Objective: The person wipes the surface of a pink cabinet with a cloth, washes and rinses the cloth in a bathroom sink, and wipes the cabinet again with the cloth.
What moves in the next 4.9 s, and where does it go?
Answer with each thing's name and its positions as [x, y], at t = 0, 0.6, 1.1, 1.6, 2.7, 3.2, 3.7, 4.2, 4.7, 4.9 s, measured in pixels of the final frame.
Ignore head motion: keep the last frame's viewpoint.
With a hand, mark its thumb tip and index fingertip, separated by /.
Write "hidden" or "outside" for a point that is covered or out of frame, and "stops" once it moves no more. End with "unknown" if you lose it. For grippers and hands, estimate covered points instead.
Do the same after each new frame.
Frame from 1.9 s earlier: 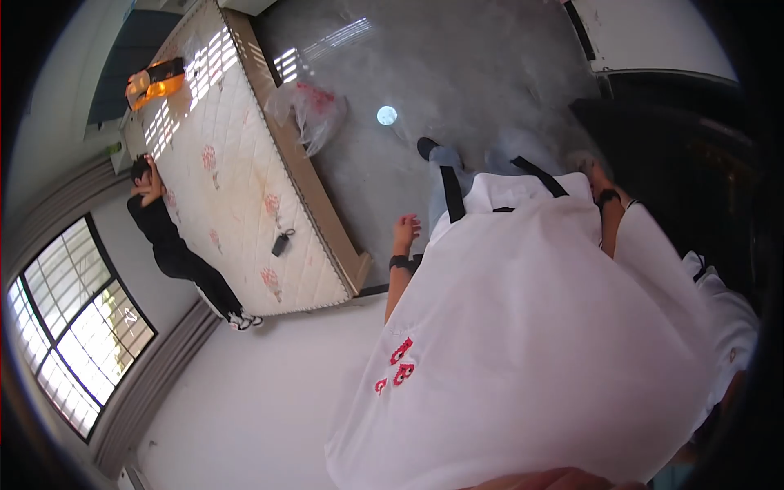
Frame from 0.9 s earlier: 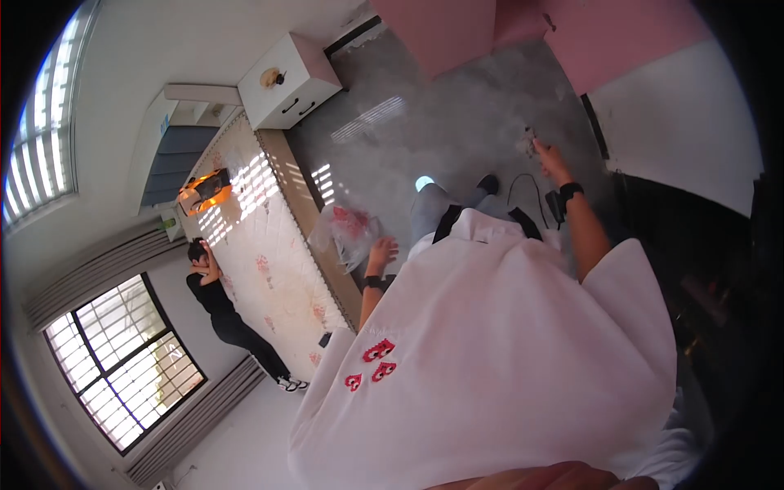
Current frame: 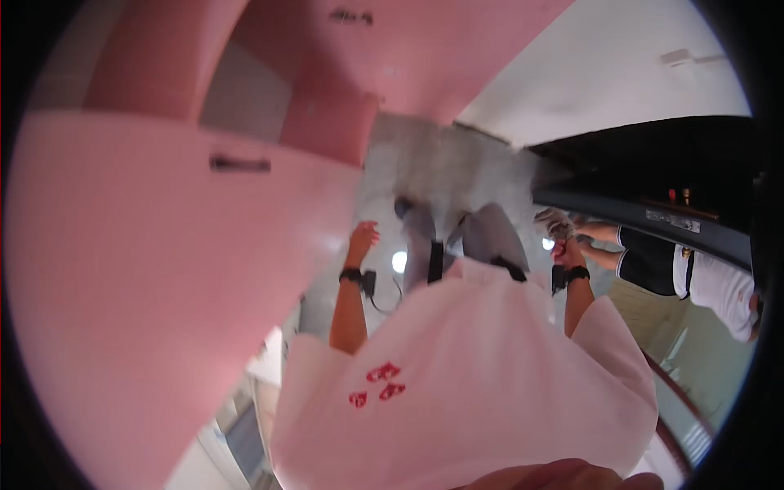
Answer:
gray cleaning cloth: [555, 227] [452, 175] [467, 158] [510, 133] [484, 138] [625, 11] hidden hidden hidden hidden
left hand: [371, 226]/[376, 222] [412, 161]/[424, 161] [465, 157]/[444, 148] [509, 146]/[509, 128] [486, 147]/[486, 104] [612, 30]/outside unknown
right hand: [567, 222]/[561, 234] [481, 150]/[483, 163] [498, 157]/[486, 145] [514, 111]/[490, 118] [495, 137]/[485, 126] [639, 31]/outside unknown

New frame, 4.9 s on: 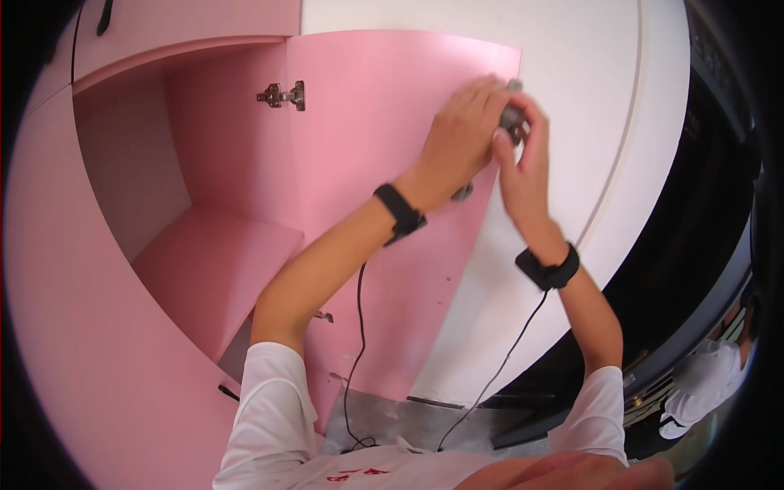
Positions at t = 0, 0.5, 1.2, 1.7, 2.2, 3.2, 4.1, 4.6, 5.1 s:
gray cleaning cloth: [505, 120] [504, 88] [472, 200] [448, 88] [409, 113] [464, 323] [494, 390] [486, 381] [488, 380]
pink cabinet door with black handle: [129, 398] [129, 398] [129, 398] [129, 398] [129, 398] [129, 398] [186, 444] outside outside
left hand: [500, 124]/[508, 91] [529, 83]/[528, 70] [487, 205]/[486, 183] [478, 73]/[482, 38] [434, 128]/[427, 116] [455, 335]/[464, 316] [324, 440]/[314, 437] outside [376, 437]/[371, 441]
right hand: [497, 130]/[513, 95] [495, 81]/[530, 56] [454, 210]/[485, 178] [460, 46]/[468, 30] [401, 128]/[415, 102] [463, 312]/[442, 311] [493, 397]/[494, 379] [485, 387]/[480, 376] [492, 364]/[490, 367]

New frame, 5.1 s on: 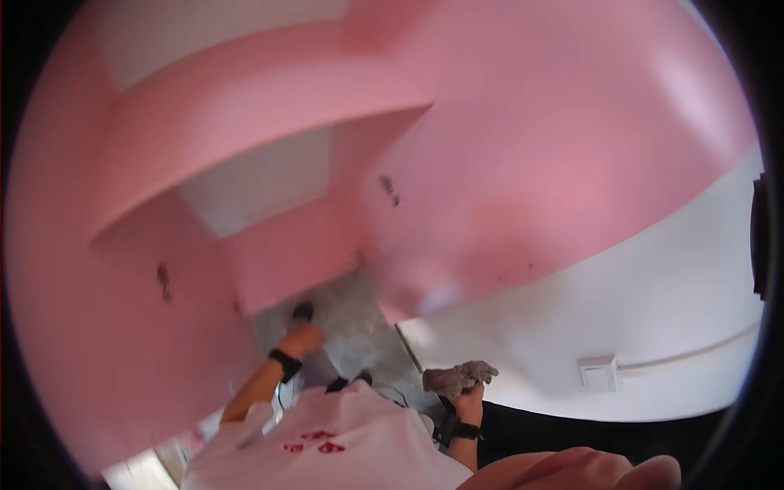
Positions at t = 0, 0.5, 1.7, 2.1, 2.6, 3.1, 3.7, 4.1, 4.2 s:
gray cleaning cloth: [458, 379] [442, 369] [497, 359] [703, 345] hidden [743, 153] [647, 37] [639, 51] [643, 52]
left hand: [323, 339]/[318, 338] [440, 395]/[449, 363] [488, 392]/[503, 335] [680, 361]/[729, 337] unknown
right hand: [475, 368]/[471, 368] [457, 360]/[443, 351] [505, 361]/[491, 344] [704, 357]/[709, 322] unknown

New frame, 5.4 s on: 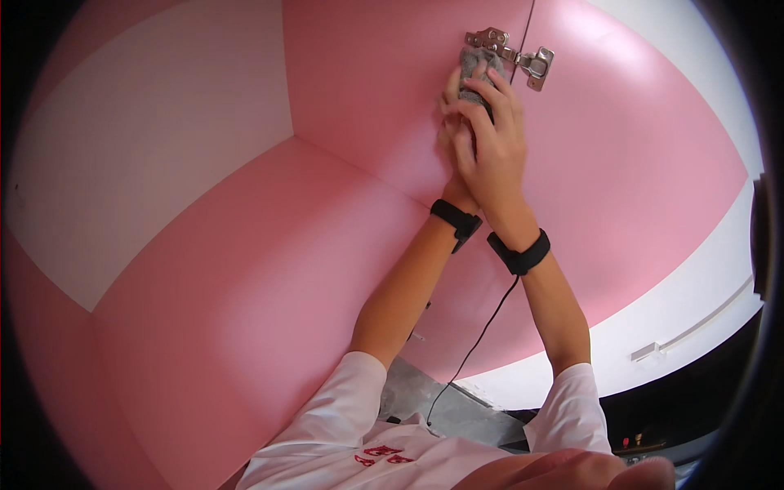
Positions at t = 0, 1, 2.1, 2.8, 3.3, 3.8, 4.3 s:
gray cleaning cloth: [478, 83] [508, 113] hidden [577, 247] [612, 293] [668, 307] [655, 191]
left hand: [497, 110]/[478, 81] [524, 116]/[506, 78] unknown
right hand: [472, 110]/[469, 93] [501, 99]/[504, 76] unknown

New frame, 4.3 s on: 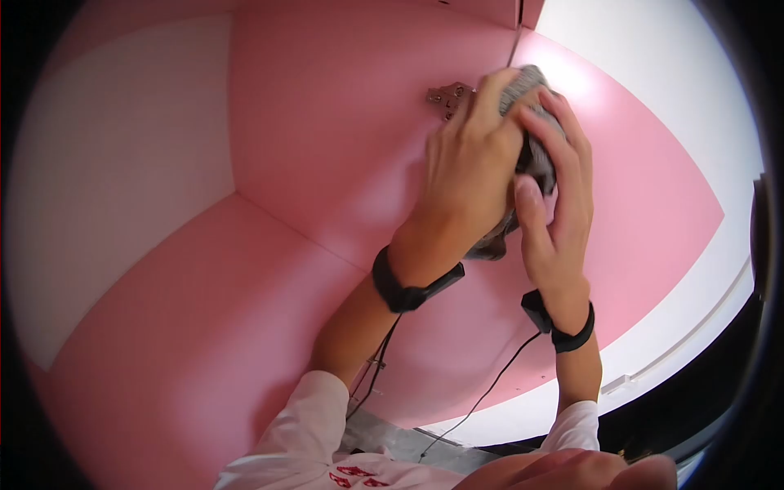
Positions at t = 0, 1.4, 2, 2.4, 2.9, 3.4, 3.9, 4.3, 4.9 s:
gray cleaning cloth: [521, 147] [504, 234] [501, 190] [501, 203] [398, 232] [464, 230] [462, 231] [467, 231] [477, 234]
left hand: [527, 147]/[533, 104] [506, 204]/[536, 163] [494, 164]/[511, 120] [480, 185]/[509, 152] [391, 185]/[415, 159] [456, 178]/[474, 155] [459, 174]/[468, 159] [477, 172]/[479, 161] [463, 183]/[488, 168]
right hand: [521, 174]/[523, 115] [520, 248]/[554, 185] [519, 200]/[535, 146] [511, 227]/[530, 176] [421, 242]/[429, 187] [474, 241]/[488, 185] [466, 237]/[481, 180] [474, 243]/[494, 184] [482, 266]/[513, 196]

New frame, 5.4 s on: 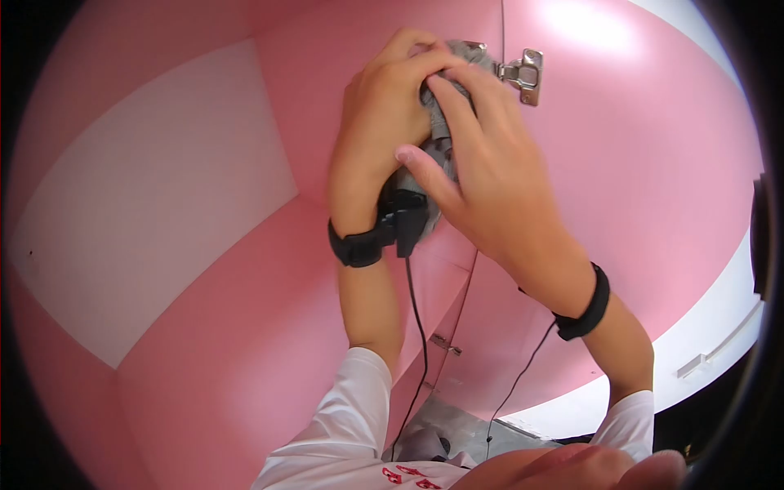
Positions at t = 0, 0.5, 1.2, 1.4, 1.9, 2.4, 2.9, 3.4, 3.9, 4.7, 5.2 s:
gray cleaning cloth: [439, 126] [419, 133] [428, 146] [414, 147] [448, 110] [491, 124] [499, 142] [514, 139] [493, 156] [548, 152] [476, 164]
left hand: [429, 87]/[446, 59] [425, 99]/[446, 79] [415, 107]/[443, 90] [399, 108]/[426, 88] [439, 81]/[460, 52] [476, 93]/[498, 61] [486, 114]/[511, 90] [491, 118]/[479, 92] [483, 105]/[476, 75] [534, 133]/[525, 94] [460, 113]/[457, 67]
right hand: [410, 142]/[430, 82] [430, 163]/[416, 108] [432, 165]/[427, 108] [422, 168]/[410, 111] [453, 138]/[451, 77] [489, 145]/[495, 82] [505, 157]/[505, 100] [519, 124]/[506, 89] [499, 112]/[491, 80] [547, 139]/[538, 104] [476, 114]/[468, 84]

